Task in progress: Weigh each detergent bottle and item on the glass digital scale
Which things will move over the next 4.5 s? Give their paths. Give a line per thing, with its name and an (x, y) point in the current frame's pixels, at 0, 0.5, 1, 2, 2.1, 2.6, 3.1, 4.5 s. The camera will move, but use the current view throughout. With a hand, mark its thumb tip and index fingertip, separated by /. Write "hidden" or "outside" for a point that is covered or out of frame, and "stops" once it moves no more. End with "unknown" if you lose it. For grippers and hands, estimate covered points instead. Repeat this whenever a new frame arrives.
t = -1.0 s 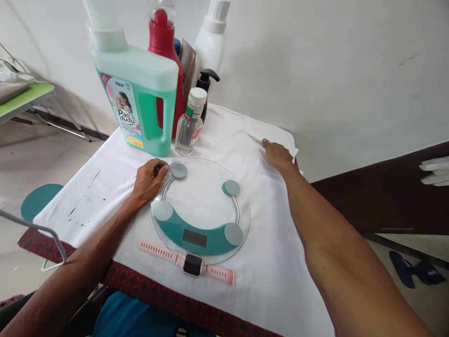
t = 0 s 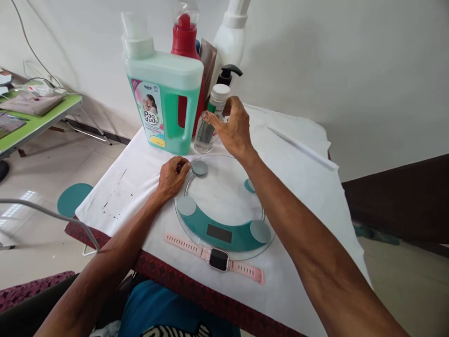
clear glass bottle with white cap: (210, 122) (216, 123) (246, 177) (253, 177) stops
left hand: (188, 164)/(189, 168) (188, 164)/(189, 169) (188, 164)/(188, 168) (189, 165)/(189, 168) (189, 165)/(189, 167) (190, 228)/(180, 205) (193, 239)/(195, 233) (222, 242)/(223, 240)
right hand: (203, 112)/(213, 106) (215, 99)/(226, 109) (246, 157)/(253, 156) (286, 204)/(285, 210) (284, 205)/(283, 209) (258, 247)/(272, 243) (268, 247)/(264, 255) (267, 241)/(259, 257)

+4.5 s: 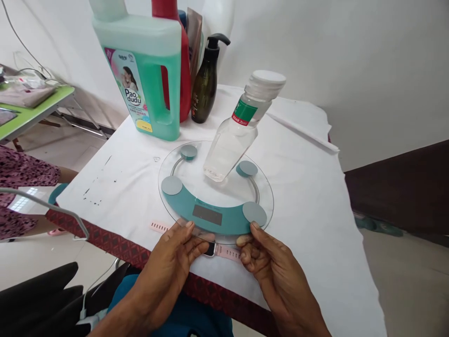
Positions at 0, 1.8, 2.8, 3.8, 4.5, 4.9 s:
left hand: (201, 222)/(204, 222) (199, 209)/(201, 215) (195, 216)/(195, 223) (167, 230)/(176, 231) (179, 229)/(155, 174) (178, 224)/(163, 174)
right hand: (249, 221)/(243, 240) (245, 223)/(242, 239) (238, 223)/(235, 239) (237, 229)/(245, 227) (238, 204)/(275, 194) (256, 202)/(270, 197)

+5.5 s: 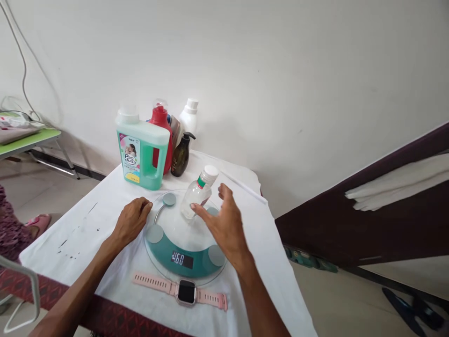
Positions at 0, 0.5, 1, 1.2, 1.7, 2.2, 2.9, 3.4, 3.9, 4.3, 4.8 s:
clear glass bottle with white cap: (197, 195) (211, 177) (233, 151) stops
dark olive pump bottle: (181, 156) (181, 156) (181, 156) (181, 156) (181, 156) (200, 157) (205, 199) stops
right hand: (192, 203)/(217, 186) (203, 177)/(215, 173) (224, 152)/(236, 149) (222, 150)/(239, 146) (179, 143)/(186, 145) (197, 143)/(203, 146) (201, 193)/(208, 184) (248, 224)/(240, 233) (244, 224)/(240, 234) (244, 223)/(240, 233) (240, 218)/(243, 216)

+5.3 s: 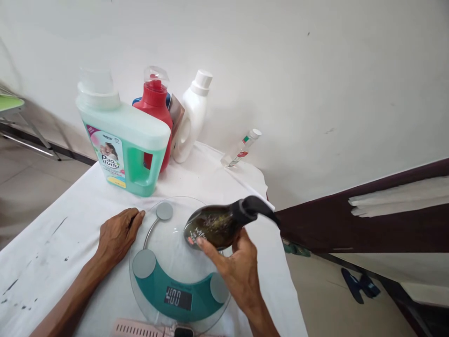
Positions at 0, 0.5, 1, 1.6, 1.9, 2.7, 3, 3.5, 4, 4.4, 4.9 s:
dark olive pump bottle: (220, 224) (228, 142) (222, 142) stops
white detergent bottle with green label: (191, 117) (191, 117) (191, 117) (198, 121) (211, 137) (251, 225) (252, 220) (253, 212) (253, 212) (253, 212) (240, 220)
right hand: (201, 234)/(215, 219) (216, 147)/(230, 143) (212, 144)/(231, 140) (202, 113)/(194, 125) (222, 126)/(220, 142) (276, 259)/(290, 297) unknown

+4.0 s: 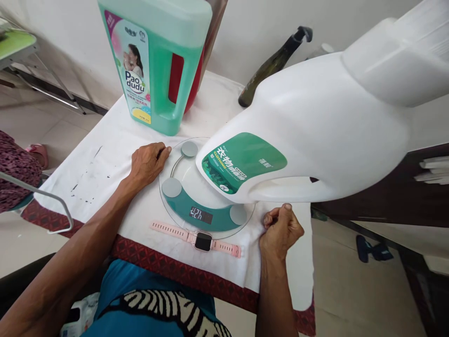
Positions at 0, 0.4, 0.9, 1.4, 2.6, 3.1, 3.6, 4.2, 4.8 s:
white detergent bottle with green label: (302, 134) (302, 134) (287, 139) (402, 83) outside stops
green Pao dudu detergent jug: (156, 61) (156, 61) (156, 61) (156, 61) (156, 61) (150, 55) (273, 3) (312, 141) (308, 140)
right hand: (288, 202)/(270, 217) (299, 200)/(280, 211) (334, 171)/(305, 197) outside/(431, 126) (281, 31)/(294, 40) (149, 28)/(169, 70) unknown

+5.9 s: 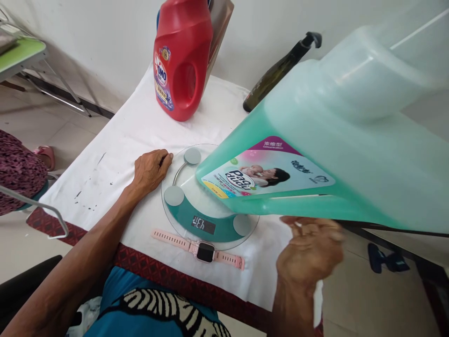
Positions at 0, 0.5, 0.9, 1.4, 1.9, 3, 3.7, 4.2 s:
green Pao dudu detergent jug: (316, 150) (346, 140) (372, 132) (355, 112) hidden (370, 69) stops
red OMO detergent bottle: (182, 58) (182, 58) (182, 58) (182, 58) (182, 58) (191, 39) (305, 165) (304, 167)

